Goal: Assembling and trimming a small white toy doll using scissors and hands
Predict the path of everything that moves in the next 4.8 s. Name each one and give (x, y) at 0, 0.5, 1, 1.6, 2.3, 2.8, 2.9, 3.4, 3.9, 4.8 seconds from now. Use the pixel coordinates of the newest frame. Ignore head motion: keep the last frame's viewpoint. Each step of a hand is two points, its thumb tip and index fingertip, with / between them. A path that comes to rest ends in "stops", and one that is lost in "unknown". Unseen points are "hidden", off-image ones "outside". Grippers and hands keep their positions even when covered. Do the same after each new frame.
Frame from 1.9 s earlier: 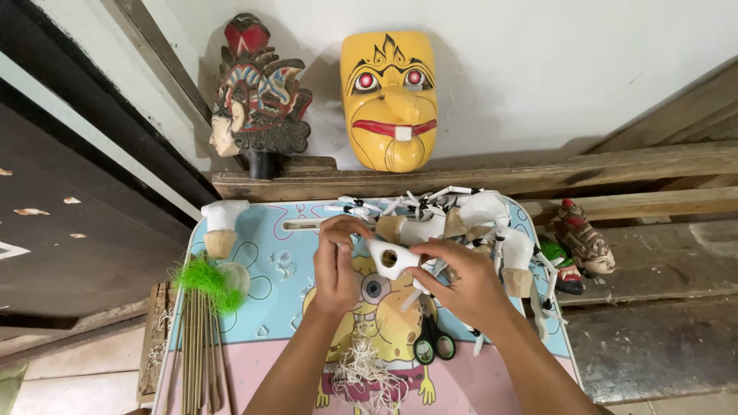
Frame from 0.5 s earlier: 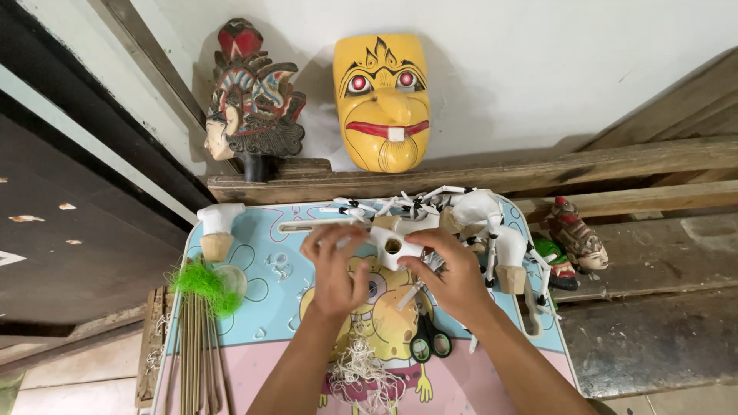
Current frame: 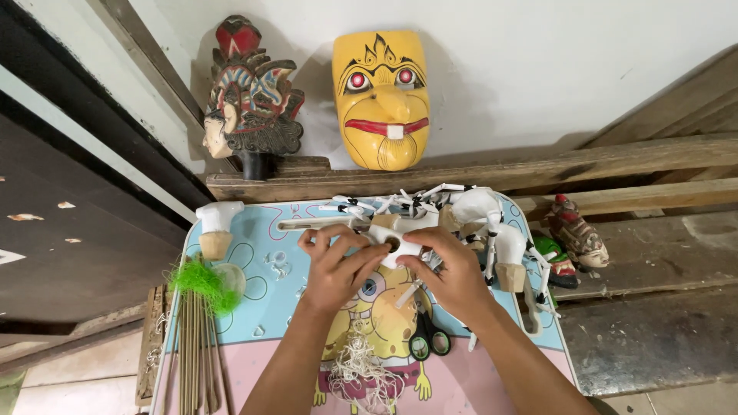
left hand: (382, 253)/(388, 250) (396, 255)/(375, 267) (388, 249)/(365, 271) (365, 243)/(345, 258) (381, 257)/(380, 253) (377, 256)/(379, 254) (400, 262)/(379, 262) (389, 257)/(357, 277) (359, 248)/(329, 272) (410, 272)/(408, 236)
right hand: (402, 257)/(404, 236) (397, 264)/(398, 244) (397, 268)/(398, 246) (402, 263)/(403, 244) (401, 261)/(401, 241) (402, 260)/(401, 239) (399, 265)/(397, 240) (393, 270)/(394, 250) (400, 270)/(398, 257) (403, 278)/(397, 253)

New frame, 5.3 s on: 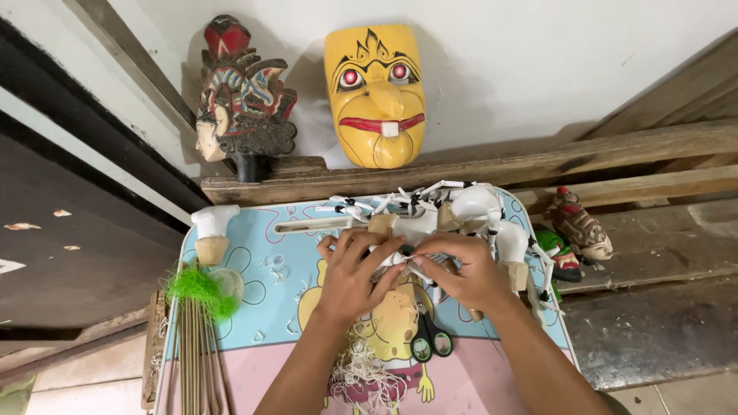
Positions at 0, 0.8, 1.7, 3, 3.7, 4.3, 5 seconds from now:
left hand: (404, 265)/(406, 241) (399, 258)/(402, 246) (399, 266)/(376, 233) (383, 260)/(377, 255) (374, 246)/(366, 246) (373, 256)/(368, 253) (365, 252)/(365, 256)
right hand: (419, 258)/(409, 253) (428, 257)/(423, 253) (400, 266)/(399, 230) (398, 262)/(399, 239) (398, 259)/(397, 237) (400, 261)/(403, 234) (403, 263)/(405, 246)

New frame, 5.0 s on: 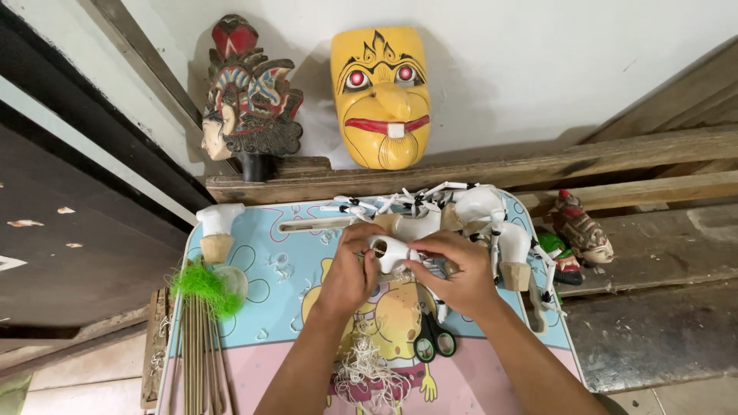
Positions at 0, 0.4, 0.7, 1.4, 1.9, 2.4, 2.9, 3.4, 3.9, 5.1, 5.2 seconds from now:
left hand: (369, 251)/(369, 255) (371, 251)/(371, 257) (368, 251)/(369, 254) (378, 254)/(376, 257) (378, 247)/(373, 245) (368, 243)/(369, 246) (384, 249)/(378, 250) (383, 252)/(383, 241) (395, 273)/(381, 251) (405, 271)/(364, 244) (399, 273)/(367, 248)
right hand: (406, 261)/(409, 245) (410, 265)/(418, 253) (410, 268)/(422, 255) (396, 264)/(399, 239) (402, 258)/(404, 236) (405, 271)/(411, 233) (396, 262)/(399, 237) stops

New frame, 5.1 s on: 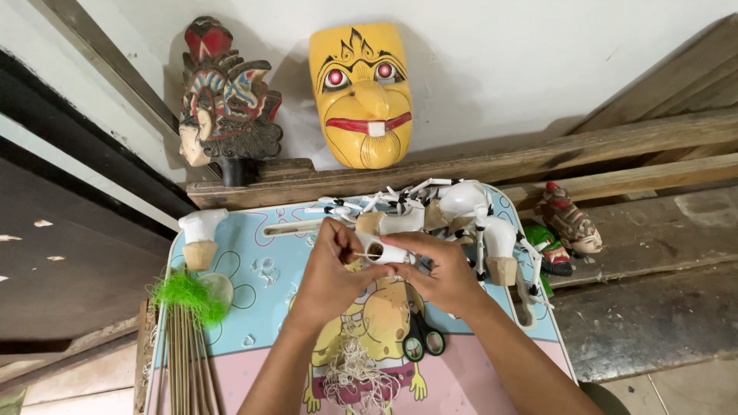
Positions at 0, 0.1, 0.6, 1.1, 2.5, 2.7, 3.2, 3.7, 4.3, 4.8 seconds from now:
left hand: (391, 269)/(348, 245) (385, 272)/(351, 249) (386, 279)/(344, 258) (385, 275)/(335, 254) (373, 260)/(362, 241) (381, 259)/(368, 242) (384, 257)/(371, 244) (385, 252)/(387, 243) (385, 254)/(387, 256) (386, 254)/(386, 253)
right hand: (388, 265)/(382, 237) (387, 267)/(382, 239) (386, 267)/(378, 240) (389, 268)/(383, 240) (394, 255)/(389, 245) (392, 256)/(387, 244) (407, 255)/(392, 251) (387, 260)/(387, 252) (397, 251)/(392, 247) (496, 229)/(491, 227)

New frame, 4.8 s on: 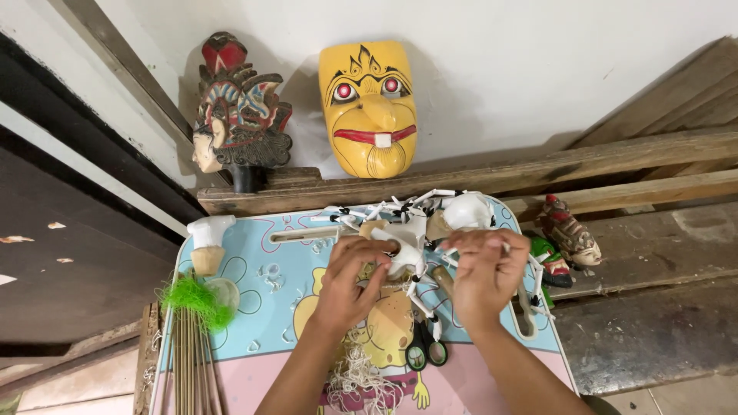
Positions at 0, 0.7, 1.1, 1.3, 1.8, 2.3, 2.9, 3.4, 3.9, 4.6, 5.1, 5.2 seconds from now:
left hand: (390, 261)/(391, 260) (392, 265)/(393, 264) (389, 266)/(390, 262) (387, 265)/(389, 262) (387, 264)/(389, 261) (387, 266)/(388, 263) (392, 263)/(378, 254) (396, 262)/(395, 255) (374, 257)/(387, 248) (389, 251)/(396, 246) (386, 221)/(397, 216) (390, 216)/(395, 208)
right hand: (498, 238)/(493, 236) (413, 273)/(408, 262) (399, 265)/(397, 260) (397, 264)/(396, 261) (397, 262)/(394, 263) (394, 265)/(393, 256) (400, 260)/(397, 256) (393, 257)/(391, 246) (379, 267)/(382, 262) (402, 247)/(396, 244) (400, 215)/(396, 211) (398, 225)/(394, 216)

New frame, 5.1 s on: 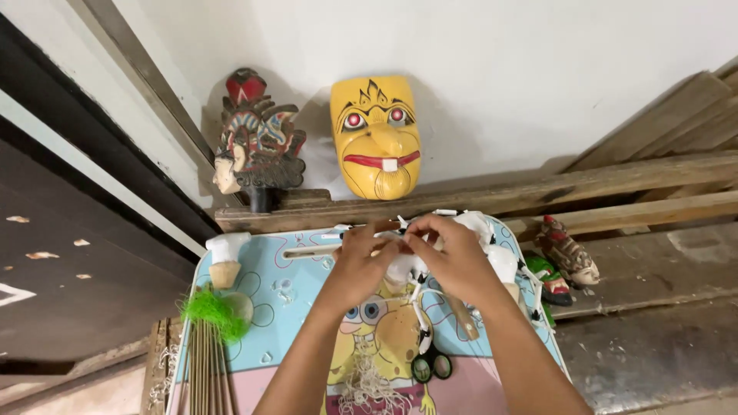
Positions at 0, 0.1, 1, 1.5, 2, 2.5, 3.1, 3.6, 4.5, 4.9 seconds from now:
left hand: (396, 243)/(405, 238) (399, 238)/(404, 231) (401, 246)/(396, 251) (401, 244)/(401, 248) (397, 245)/(396, 243) (396, 247)/(400, 243) (397, 246)/(396, 244) (393, 246)/(394, 244) (392, 242)/(390, 245) (389, 241)/(399, 250)
right hand: (409, 238)/(405, 234) (408, 246)/(404, 239) (399, 273)/(402, 264) (396, 272)/(394, 264) (409, 257)/(406, 249) (411, 241)/(407, 230) (405, 242)/(403, 236) (403, 245)/(399, 239) (407, 238)/(402, 234) (404, 239)/(398, 231)

